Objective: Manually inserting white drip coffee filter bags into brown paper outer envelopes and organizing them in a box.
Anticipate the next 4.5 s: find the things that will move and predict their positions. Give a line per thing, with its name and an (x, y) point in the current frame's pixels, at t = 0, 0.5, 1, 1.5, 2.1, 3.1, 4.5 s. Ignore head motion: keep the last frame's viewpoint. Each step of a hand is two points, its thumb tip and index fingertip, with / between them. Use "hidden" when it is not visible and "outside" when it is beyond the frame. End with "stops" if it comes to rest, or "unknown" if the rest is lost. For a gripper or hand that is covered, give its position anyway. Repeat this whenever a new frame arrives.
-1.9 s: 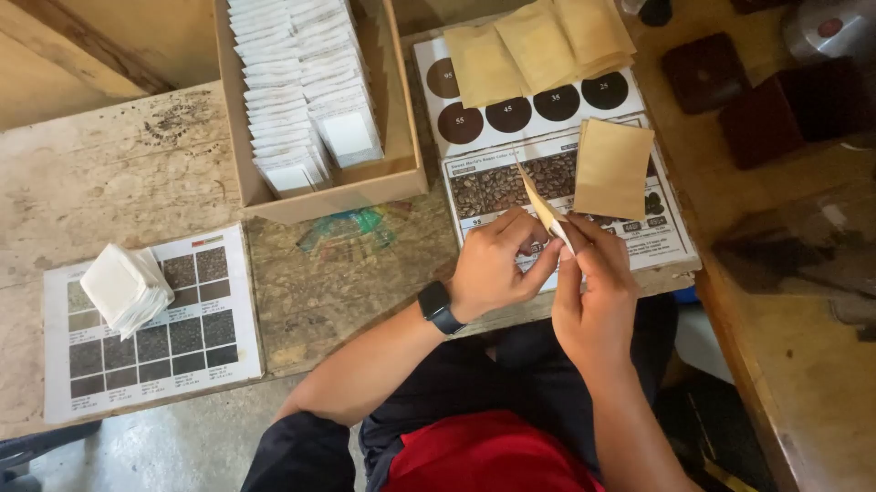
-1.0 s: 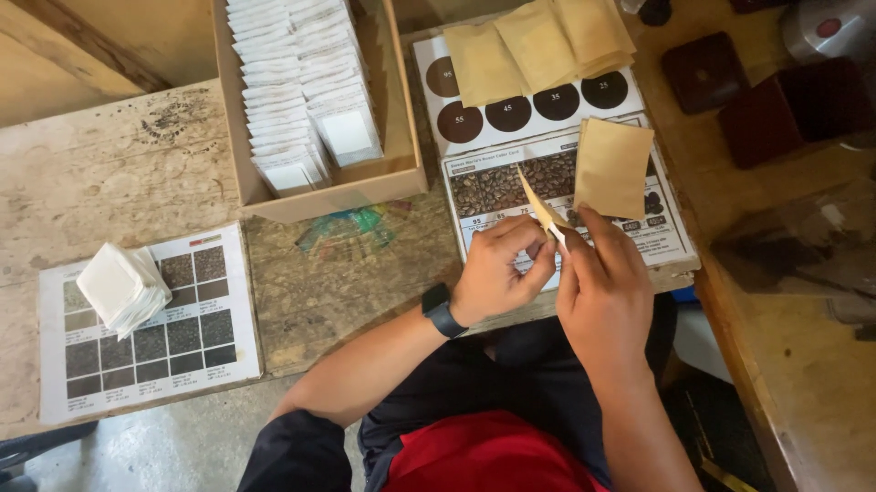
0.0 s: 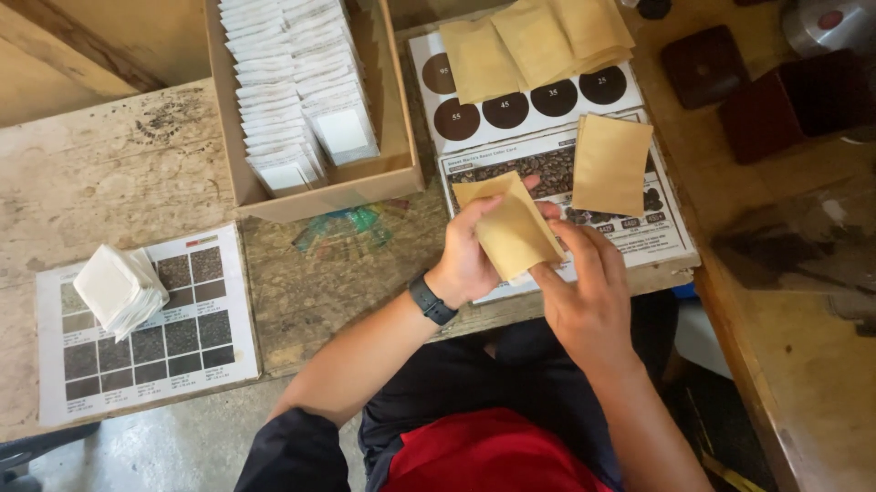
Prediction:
brown paper envelope: (508, 225) (504, 226) (507, 227) (502, 218) (495, 207) (533, 28) (533, 39)
left hand: (500, 197)/(542, 176) (502, 206)/(538, 179) (512, 214)/(548, 186) (509, 206)/(542, 172) (498, 180)/(510, 157) (496, 184)/(522, 165) (474, 240)/(459, 242)
right hand: (540, 254)/(545, 270) (549, 245)/(551, 273) (536, 236)/(538, 234) (531, 249)/(531, 265) (547, 204)/(529, 213) (534, 60)/(544, 63) (348, 108)/(342, 95)

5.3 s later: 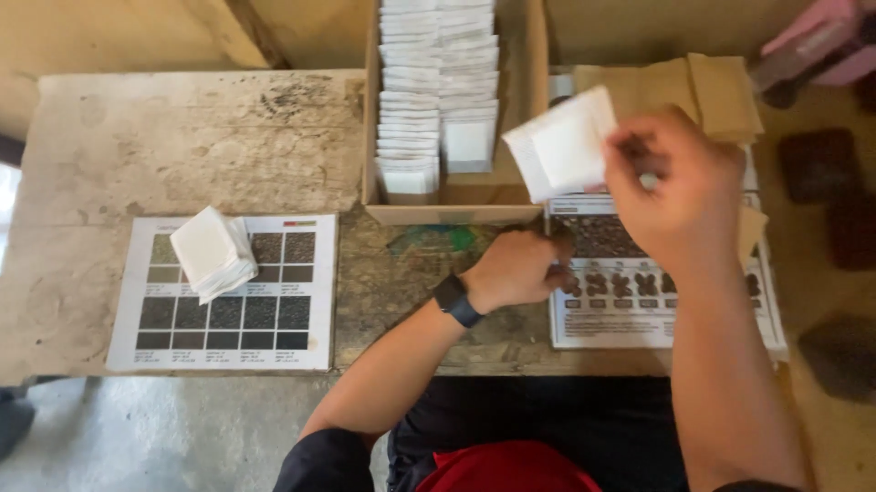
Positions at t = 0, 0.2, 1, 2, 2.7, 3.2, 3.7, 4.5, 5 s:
white drip coffee filter bag: (564, 145) (638, 246) (682, 351) (677, 342) (649, 349) (659, 338) (668, 336) (676, 335) (674, 331)
brown paper envelope: (749, 232) (749, 232) (733, 244) (627, 255) (614, 260) (622, 253) (620, 253) (645, 259) (642, 263)
left hand: (568, 278)/(563, 267) (569, 272)/(564, 266) (688, 280)/(672, 274) (583, 289)/(585, 295) (602, 311)/(602, 306) (608, 292)/(609, 298) (622, 297)/(614, 302) (630, 299)/(625, 306) (636, 301)/(625, 311)
right hand: (608, 144)/(614, 144) (680, 258)/(663, 255) (712, 370)/(698, 355) (683, 357)/(698, 350) (656, 353)/(670, 335) (667, 343)/(688, 312) (677, 342)/(693, 308) (678, 340)/(673, 318) (672, 334)/(676, 312)

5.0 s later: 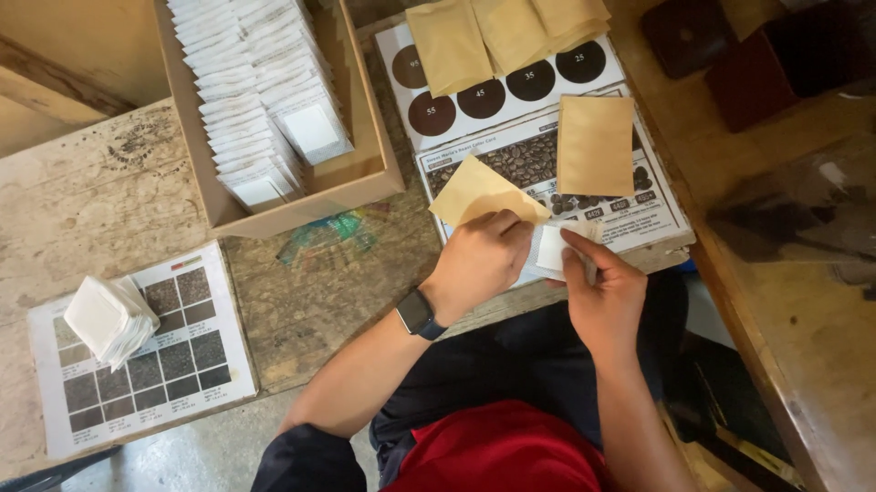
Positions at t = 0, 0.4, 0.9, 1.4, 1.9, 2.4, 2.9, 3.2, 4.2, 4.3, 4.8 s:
white drip coffee filter bag: (561, 250) (560, 252) (572, 250) (592, 244) (513, 280) (511, 278) (520, 277) (526, 277) (530, 277) stops
brown paper envelope: (485, 197) (485, 201) (492, 201) (510, 199) (486, 212) (483, 206) stops
left hand: (521, 232)/(516, 245) (528, 234)/(519, 245) (534, 233)/(533, 242) (560, 245)/(540, 233) (506, 197)/(533, 192) (500, 201)/(537, 193) (510, 213)/(536, 191) (514, 221)/(539, 187) (517, 233)/(552, 197) (516, 233)/(552, 199) (528, 244)/(561, 203)
right hand: (561, 253)/(559, 231) (545, 250)/(549, 230) (556, 242)/(567, 245) (562, 240)/(579, 237) (527, 264)/(508, 263) (518, 268)/(505, 259) (531, 257)/(513, 252) (531, 255)/(523, 256) (536, 250)/(531, 252) stops

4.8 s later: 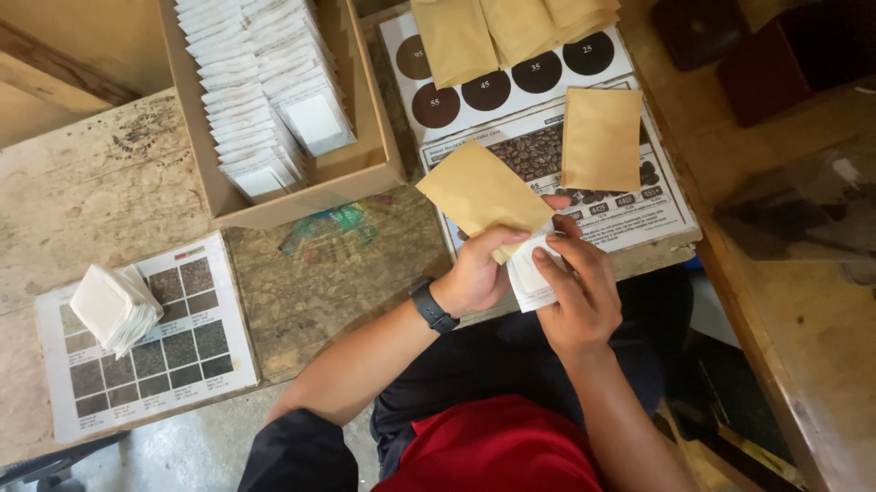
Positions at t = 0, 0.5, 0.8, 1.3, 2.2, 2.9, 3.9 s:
white drip coffee filter bag: (532, 272) (527, 268) (528, 269) (532, 270) (535, 275) (540, 274) (613, 227)
brown paper envelope: (485, 197) (482, 197) (483, 198) (482, 195) (482, 200) (484, 196) (537, 172)
left hand: (528, 240)/(563, 199) (527, 224)/(556, 191) (531, 219)/(551, 190) (534, 231)/(559, 194) (524, 225)/(552, 196) (534, 247)/(570, 216) (555, 236)/(549, 227)
right hand: (539, 246)/(530, 247) (534, 251)/(525, 250) (536, 254)/(526, 253) (542, 246)/(531, 248) (541, 253)/(534, 256) (531, 239)/(541, 247) (577, 225)/(602, 212)

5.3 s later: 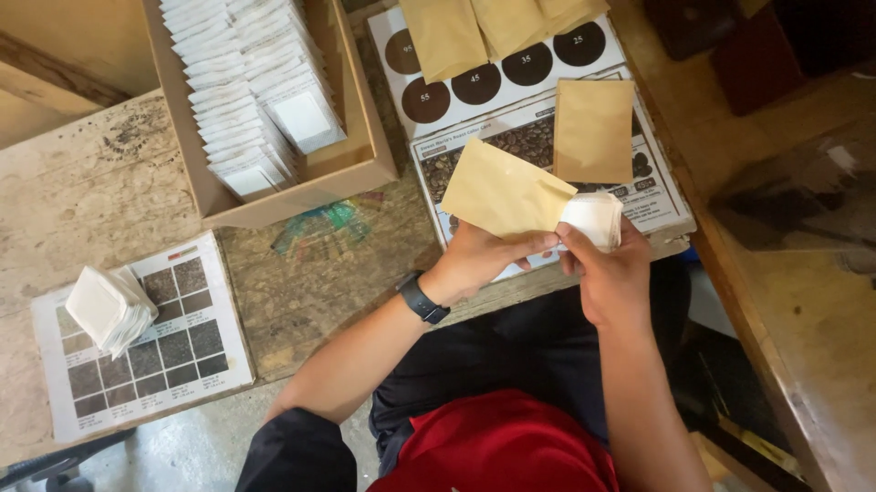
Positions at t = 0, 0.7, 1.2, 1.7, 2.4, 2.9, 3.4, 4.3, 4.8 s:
white drip coffee filter bag: (590, 221) (609, 214) (602, 213) (605, 213) (604, 213) (603, 215) (603, 215) (608, 210) (612, 233)
brown paper envelope: (506, 193) (536, 172) (530, 186) (528, 187) (529, 189) (528, 185) (526, 194) (522, 194) (538, 205)
left hand: (553, 238)/(536, 207) (551, 243)/(544, 234) (545, 230)/(545, 234) (541, 228)/(545, 239) (545, 232)/(549, 239) (554, 230)/(552, 240) (560, 243)/(563, 240) (555, 242)/(564, 238) (550, 243)/(556, 236)
right hand: (557, 225)/(573, 220) (574, 210)/(593, 216) (576, 217)/(589, 224) (578, 215)/(594, 218) (577, 216)/(590, 216) (576, 216)/(590, 221) (575, 215)/(586, 224) (594, 210)/(638, 164) (627, 239)/(590, 227)

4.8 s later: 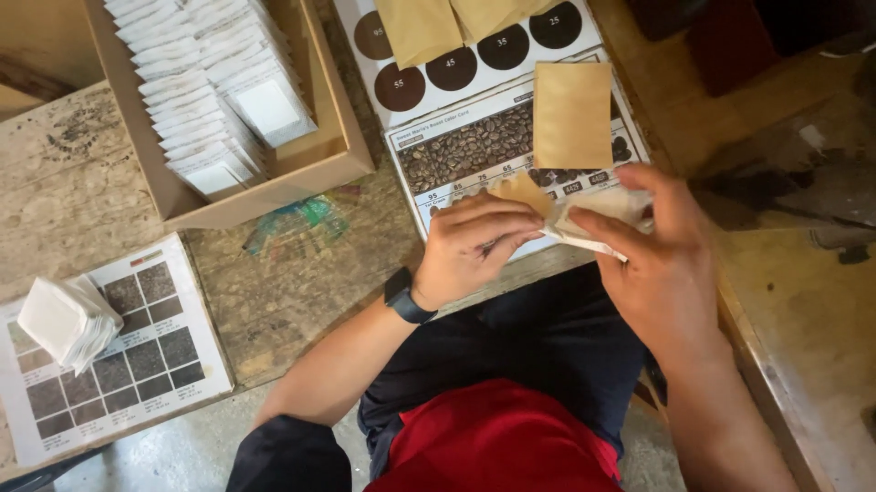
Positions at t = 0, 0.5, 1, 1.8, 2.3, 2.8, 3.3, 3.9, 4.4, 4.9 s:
white drip coffee filter bag: (597, 221) (583, 234) (598, 242) (582, 234) (575, 242) (551, 253) (547, 258) (553, 256) (535, 227) (545, 256)
brown paper envelope: (521, 195) (536, 258) (547, 254) (512, 188) (518, 184) stops
left hand: (535, 234)/(540, 227) (533, 238)/(537, 214) (537, 242)/(544, 227) (547, 237)/(520, 231) (533, 228)/(529, 228) (522, 229)/(522, 234) (519, 226)/(517, 234) (519, 227)/(519, 234) (522, 217)/(519, 221) (518, 219)/(518, 222)
right hand: (611, 226)/(575, 216) (560, 245)/(566, 221) (571, 246)/(577, 231) (560, 232)/(564, 230) (559, 234)/(563, 232) (530, 232)/(539, 230) (540, 227)/(532, 212) (545, 226)/(543, 217) (533, 222)/(528, 219) (541, 223)/(532, 220)

